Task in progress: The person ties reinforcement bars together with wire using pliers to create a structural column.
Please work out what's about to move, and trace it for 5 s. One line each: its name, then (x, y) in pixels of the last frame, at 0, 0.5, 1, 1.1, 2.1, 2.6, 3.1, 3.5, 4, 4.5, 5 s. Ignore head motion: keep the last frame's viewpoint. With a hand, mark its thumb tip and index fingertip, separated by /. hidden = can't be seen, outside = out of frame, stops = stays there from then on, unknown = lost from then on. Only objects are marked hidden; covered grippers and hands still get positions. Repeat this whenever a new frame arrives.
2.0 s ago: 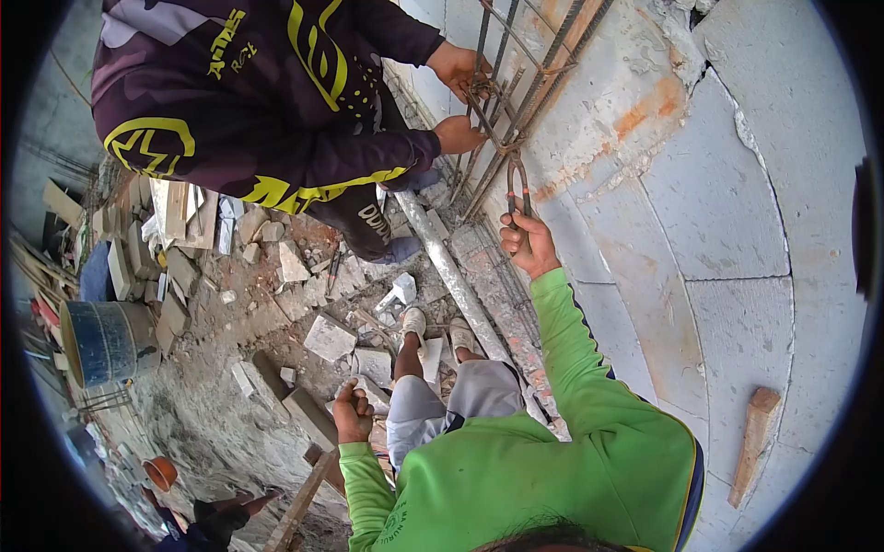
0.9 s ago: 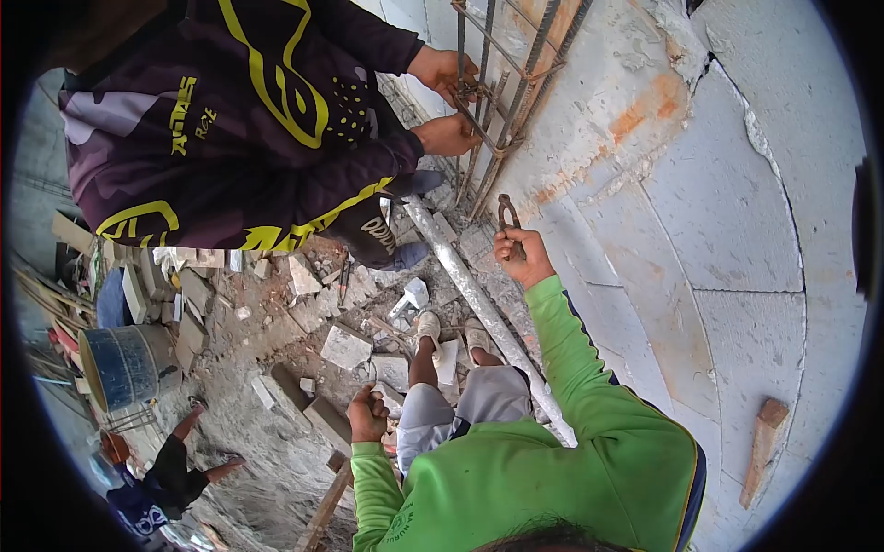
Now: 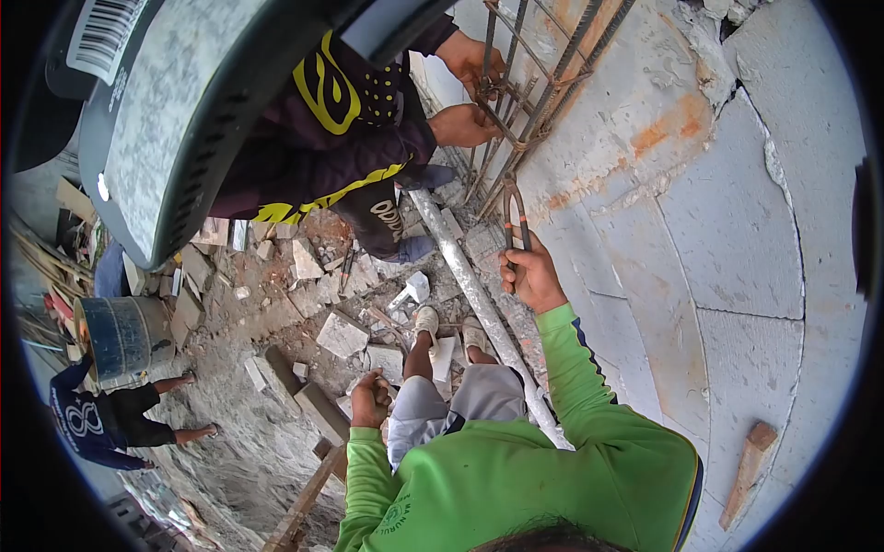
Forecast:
metal pincer pliers: (514, 221) (488, 184) (499, 170) (494, 170) (491, 174) (477, 137) (487, 142) (483, 146) (470, 171) (469, 209) (488, 287)
left hand: (373, 374)/(379, 369) (369, 381)/(374, 378) (359, 377)/(365, 374) (359, 378)/(365, 374) (355, 377)/(361, 374) (343, 384)/(349, 380) (334, 381)/(338, 380) (337, 381)/(342, 379) (337, 382)/(341, 380) (340, 379)/(344, 378) (346, 381)/(351, 380)
right hand: (511, 250)/(509, 226) (467, 192)/(471, 191) (480, 174)/(482, 171) (478, 178)/(480, 176) (469, 191)/(468, 193) (454, 150)/(454, 155) (466, 150)/(472, 145) (465, 154)/(469, 153) (452, 182)/(455, 182) (455, 213)/(456, 209) (479, 313)/(484, 312)

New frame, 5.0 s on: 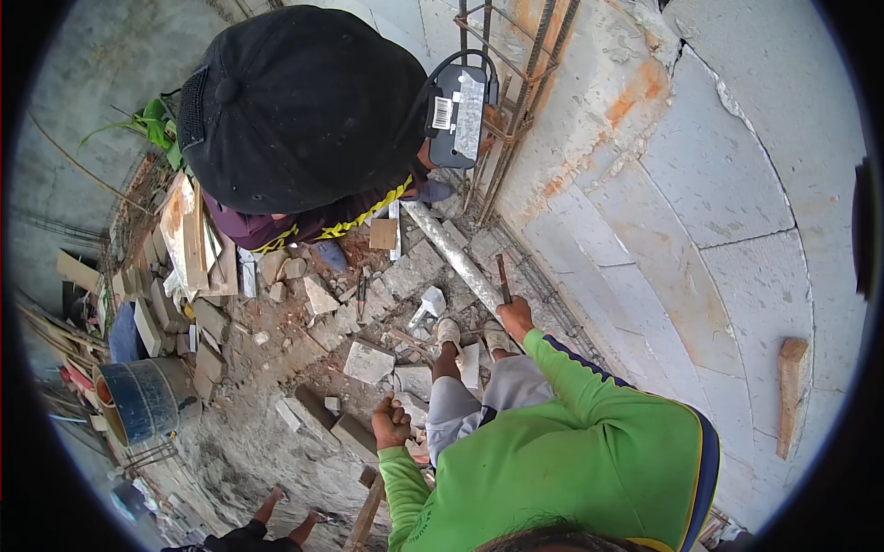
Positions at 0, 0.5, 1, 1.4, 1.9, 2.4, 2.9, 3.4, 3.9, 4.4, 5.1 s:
metal pincer pliers: (503, 282) (522, 274) (521, 305) (549, 289) (513, 271) (513, 269) (516, 272) (513, 274) (512, 275) (511, 284) (511, 284)
left hand: (385, 397)/(389, 395) (394, 397)/(399, 394) (418, 333)/(428, 331) (485, 300)/(495, 303) (470, 275)/(479, 278) (458, 285)/(464, 288) (439, 274)/(444, 275) (439, 277)/(444, 279) (449, 287)/(454, 289) (477, 294)/(479, 299) (477, 294)/(482, 299)
right hand: (500, 307)/(504, 306) (519, 298)/(522, 299) (527, 333)/(531, 328) (548, 311)/(555, 305) (515, 287)/(521, 282) (514, 280)/(519, 281) (524, 286)/(526, 281) (518, 290)/(527, 283) (515, 286)/(520, 281) (480, 291)/(477, 285) (485, 281)/(482, 277)

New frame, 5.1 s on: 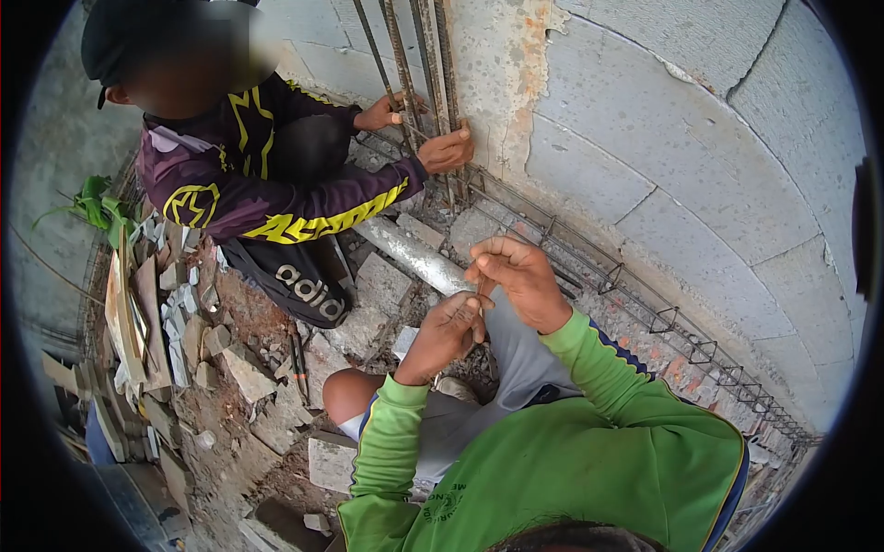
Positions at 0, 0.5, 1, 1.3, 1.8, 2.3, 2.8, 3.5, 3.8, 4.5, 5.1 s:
thin tie wire strands: (479, 287) (580, 209) (598, 249) (740, 240) (512, 280) (471, 271) (468, 305) (476, 286) (463, 295) (429, 302) (412, 307)
left hand: (474, 299)/(492, 309) (483, 324)/(481, 328) (473, 329)/(472, 314) (447, 335)/(434, 327) (481, 310)/(462, 299) (428, 246)/(439, 234) (435, 279)/(450, 263) (464, 288)/(466, 277) (476, 299)/(478, 288) (405, 283)/(408, 273) (369, 285)/(368, 267)
right hand: (485, 256)/(474, 253) (643, 136)/(627, 120) (679, 157)/(664, 139) (847, 208)/(851, 193) (553, 259)/(543, 238) (500, 310)/(486, 296) (507, 335)/(497, 332) (489, 284)/(482, 276) (472, 287)/(458, 281) (466, 322)/(458, 315) (471, 328)/(450, 325)

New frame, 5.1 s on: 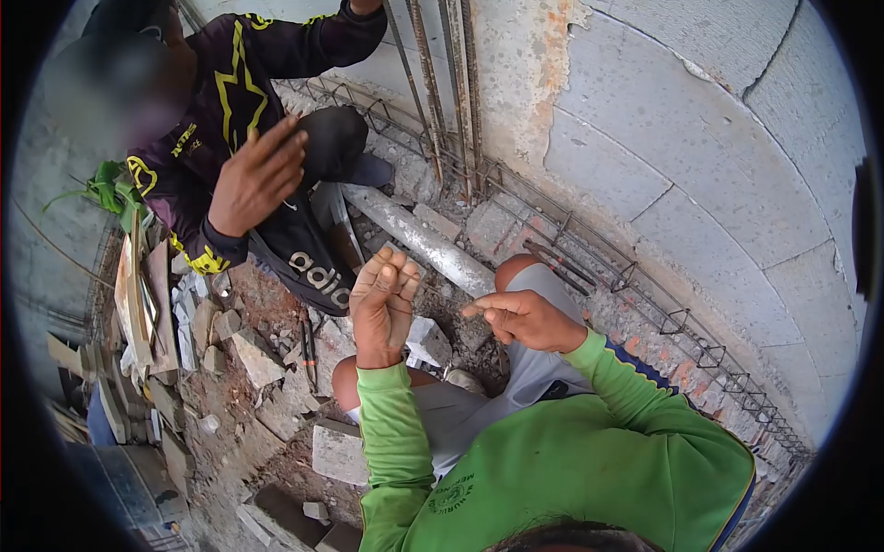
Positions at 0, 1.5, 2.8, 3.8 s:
thin tie wire strands: (428, 293) (417, 360) (407, 269) (344, 231)
left hand: (387, 269)/(386, 251) (327, 383)/(320, 376) (369, 253)/(390, 224) (345, 227)/(352, 218)
right hand: (487, 316)/(466, 313) (474, 313)/(463, 306) (469, 312)/(454, 315) unknown

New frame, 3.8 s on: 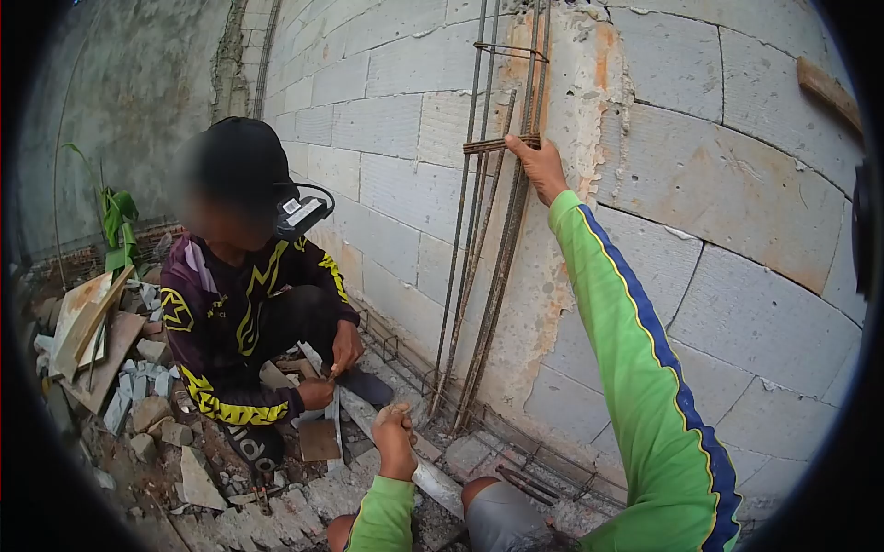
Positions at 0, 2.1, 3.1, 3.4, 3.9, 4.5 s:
rectangular steel stirrup: (500, 149) hidden (501, 179) (500, 179) (497, 186) (494, 220)
left hand: (399, 410)/(405, 406) (473, 154)/(477, 151) (461, 162)/(470, 161) (473, 163)/(477, 165) (469, 172)/(474, 168) (463, 219)/(469, 223)
right hand: (509, 135)/(519, 142) (503, 181)/(506, 184) (500, 183)/(510, 175) (499, 179)/(510, 170) (503, 182)/(509, 179) (496, 213)/(506, 208)

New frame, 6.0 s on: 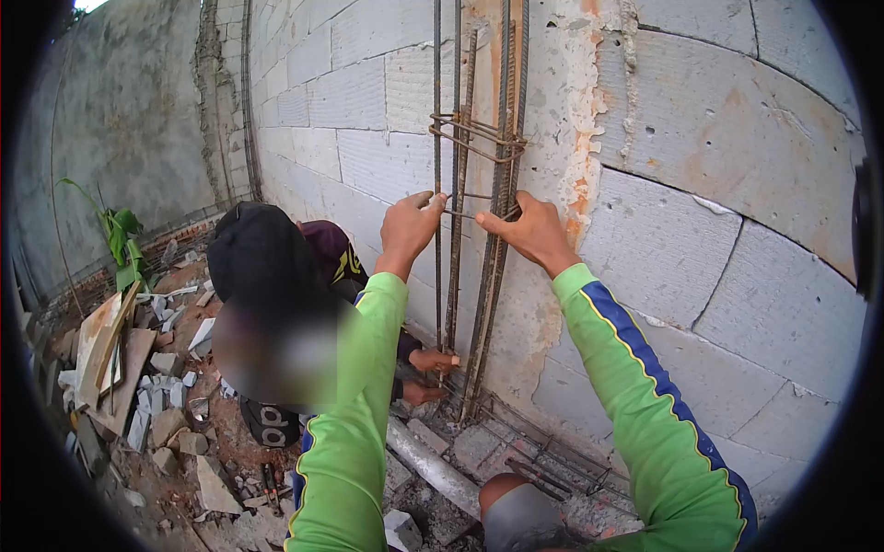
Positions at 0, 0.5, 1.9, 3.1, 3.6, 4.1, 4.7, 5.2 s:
thin tie wire strands: hidden hidden hidden (431, 453) (417, 466) (415, 463) (417, 455) (399, 470)
rectangular steel stirrup: (474, 211) (467, 212) (471, 230) stops
left hand: (439, 197)/(428, 200) (443, 200)/(444, 209) (432, 274)/(421, 297) (389, 415)/(423, 410) (392, 428)/(404, 421) (388, 429)/(407, 431) (385, 433)/(401, 425) (376, 424)/(386, 421)
right hand: (483, 216)/(511, 209) (478, 212)/(497, 217) (512, 329)/(531, 305) (449, 472)/(440, 467) (436, 484)/(427, 479) (432, 476)/(423, 479) (438, 470)/(433, 476) (422, 502)/(420, 502)

